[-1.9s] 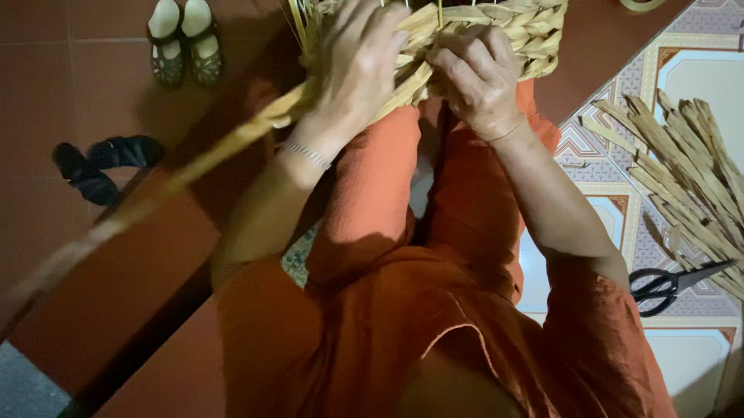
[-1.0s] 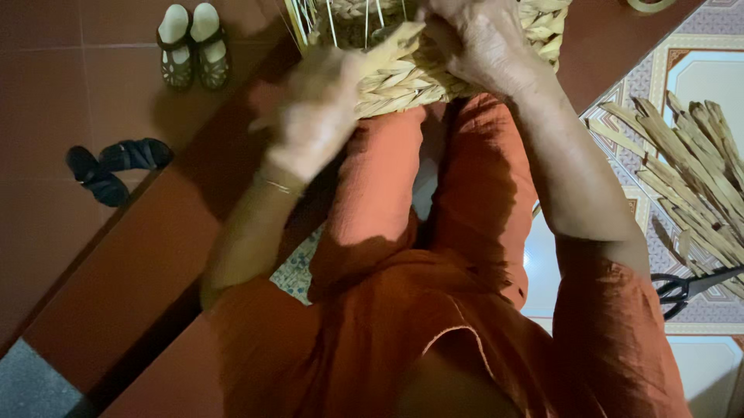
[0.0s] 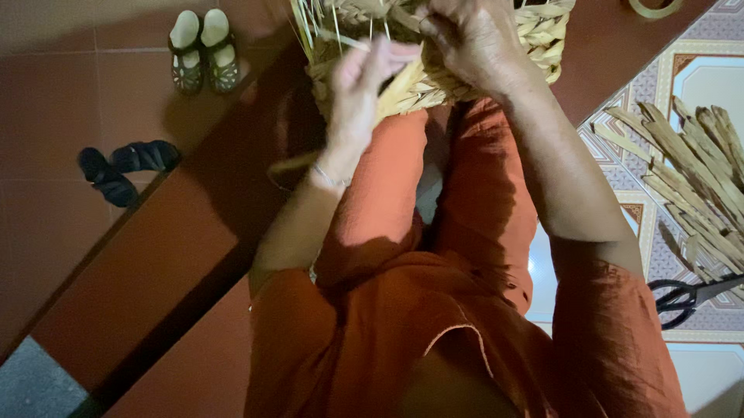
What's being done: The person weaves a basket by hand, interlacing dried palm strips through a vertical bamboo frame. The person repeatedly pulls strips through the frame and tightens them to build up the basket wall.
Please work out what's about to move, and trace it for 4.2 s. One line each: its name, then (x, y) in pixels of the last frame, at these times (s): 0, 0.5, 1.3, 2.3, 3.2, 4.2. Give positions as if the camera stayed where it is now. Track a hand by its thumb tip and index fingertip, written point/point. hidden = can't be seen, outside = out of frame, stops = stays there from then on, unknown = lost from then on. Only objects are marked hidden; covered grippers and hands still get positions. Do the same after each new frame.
woven basket with upright frame: (436, 52) (432, 57) (431, 70) (438, 59) (439, 52) (438, 53)
dried palm strip: (389, 93) (360, 138) (362, 71) (394, 21) (361, 7) (357, 129)
left hand: (381, 45)/(400, 54) (360, 53)/(347, 48) (351, 72)/(348, 72) (377, 55)/(376, 28) outside (349, 73)/(338, 73)
right hand: (431, 24)/(427, 20) (415, 43)/(437, 40) (420, 59)/(415, 40) (421, 26)/(420, 27) (416, 23)/(411, 18) (420, 27)/(420, 21)

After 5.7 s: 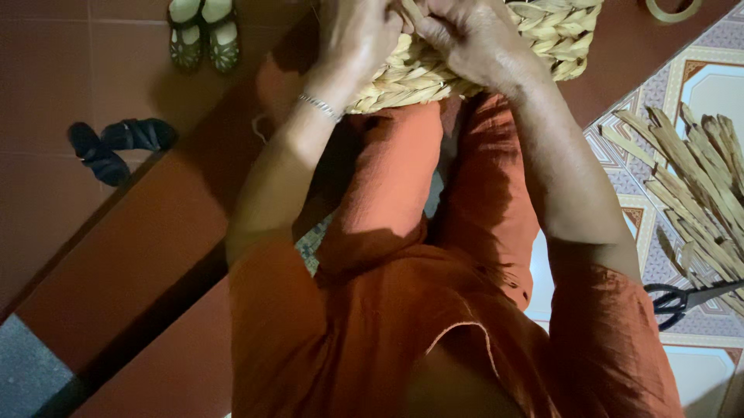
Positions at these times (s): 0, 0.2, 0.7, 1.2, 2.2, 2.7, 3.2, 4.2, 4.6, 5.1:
woven basket with upright frame: (453, 49) (452, 52) (460, 48) (462, 53) (396, 63) (388, 44) (433, 76) (472, 61) (466, 55) (468, 56)
dried palm strip: (401, 14) (390, 15) (234, 60) (371, 47) hidden hidden hidden hidden hidden hidden
dried palm strip: hidden hidden hidden hidden hidden hidden (549, 120) (365, 58) (300, 69) (292, 74)
left hand: (393, 8)/(391, 5) (382, 32)/(381, 37) (357, 44)/(330, 37) (353, 40)/(327, 48) (324, 60)/(317, 58) (294, 77)/(284, 82) (366, 102)/(361, 84) (158, 48)/(125, 17) (408, 47)/(401, 38) (385, 75)/(379, 52)
right hand: (416, 23)/(415, 25) (408, 25)/(405, 24) (395, 31)/(412, 33) outside/(638, 1) unknown

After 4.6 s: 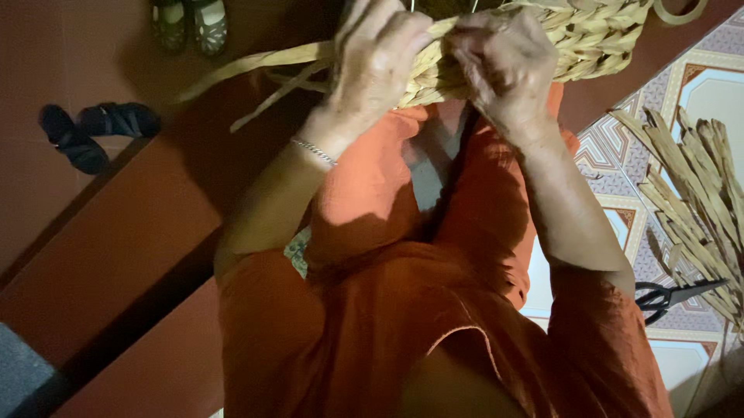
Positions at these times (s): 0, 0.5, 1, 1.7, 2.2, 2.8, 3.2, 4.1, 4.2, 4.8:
dried palm strip: (302, 55) (293, 60) (234, 74) outside (358, 32) (364, 49) (351, 57) (369, 46) (368, 44) (359, 65)
left hand: (427, 33)/(420, 22) (399, 64)/(394, 38) (334, 48)/(339, 33) outside (343, 58)/(376, 55) (345, 50)/(336, 43) (350, 96)/(341, 93) (369, 65)/(372, 53) (376, 79)/(373, 72) (358, 1)/outside
right hand: (461, 48)/(462, 45) (450, 17)/(464, 9) (422, 40)/(417, 26) (437, 14)/(437, 15) (418, 20)/(413, 29) (414, 8)/(427, 0) unknown

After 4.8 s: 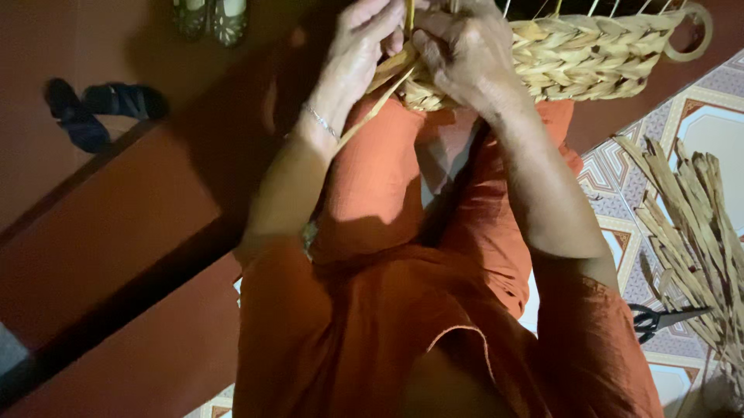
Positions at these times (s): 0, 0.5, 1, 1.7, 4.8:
woven basket with upright frame: (535, 56) (512, 62) (510, 70) (478, 87) hidden
dried palm strip: (389, 67) (384, 33) (361, 56) (354, 42) hidden
left hand: (395, 6)/(410, 3) (388, 20)/(390, 24) (334, 29)/(328, 35) (310, 50)/(329, 38) (344, 2)/outside
right hand: (430, 38)/(419, 27) (591, 15)/(600, 4) (585, 40)/(598, 27) (621, 164)/(625, 161) unknown

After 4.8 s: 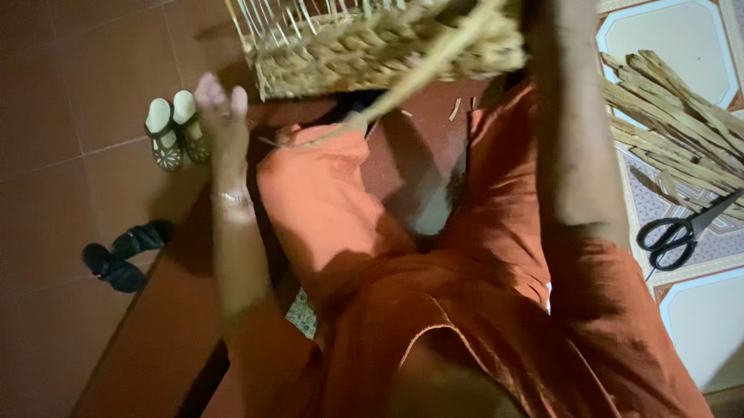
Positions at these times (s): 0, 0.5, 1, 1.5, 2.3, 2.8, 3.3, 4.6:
woven basket with upright frame: hidden (433, 61) (429, 118) (438, 117) (436, 112) (441, 113) (439, 117) (435, 118)
dried palm strip: hidden hidden (538, 92) (540, 116) (553, 98) (552, 143) (536, 142) (512, 162)
left hand: (241, 84)/(209, 66) (294, 78)/(266, 57) (305, 169)/(288, 155) (409, 177)/(412, 171) (564, 145)/(580, 129) (550, 150)/(547, 135) (561, 195)/(613, 210) (584, 189)/(609, 174)

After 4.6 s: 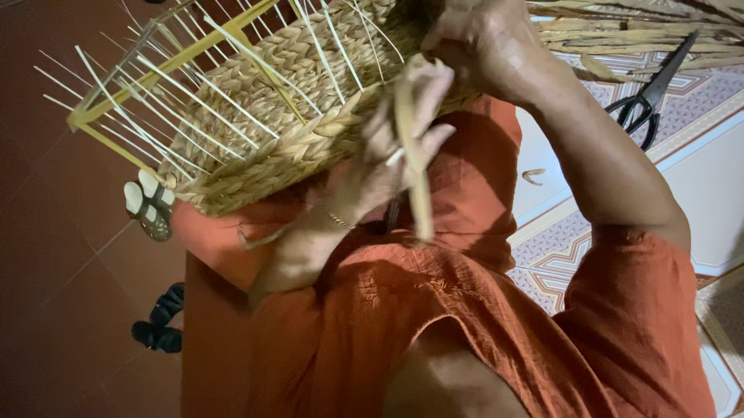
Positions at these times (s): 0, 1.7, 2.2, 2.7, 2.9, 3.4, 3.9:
woven basket with upright frame: (279, 102) (307, 104) (314, 97) (299, 103) stops
black scissors: (649, 99) (649, 99) (649, 99) (649, 99) (649, 99) (649, 99) (569, 164)
dried palm strip: (366, 110) (332, 124) (342, 126) (342, 162) stops
long dried palm strip: hidden hidden (615, 93) (555, 129) (536, 129) (240, 196) hidden
left hand: (441, 106)/(444, 82) (302, 137)/(297, 122) (290, 150)/(292, 140) (432, 184)/(434, 165) (433, 174)/(451, 165) outside (120, 161)/(119, 151)

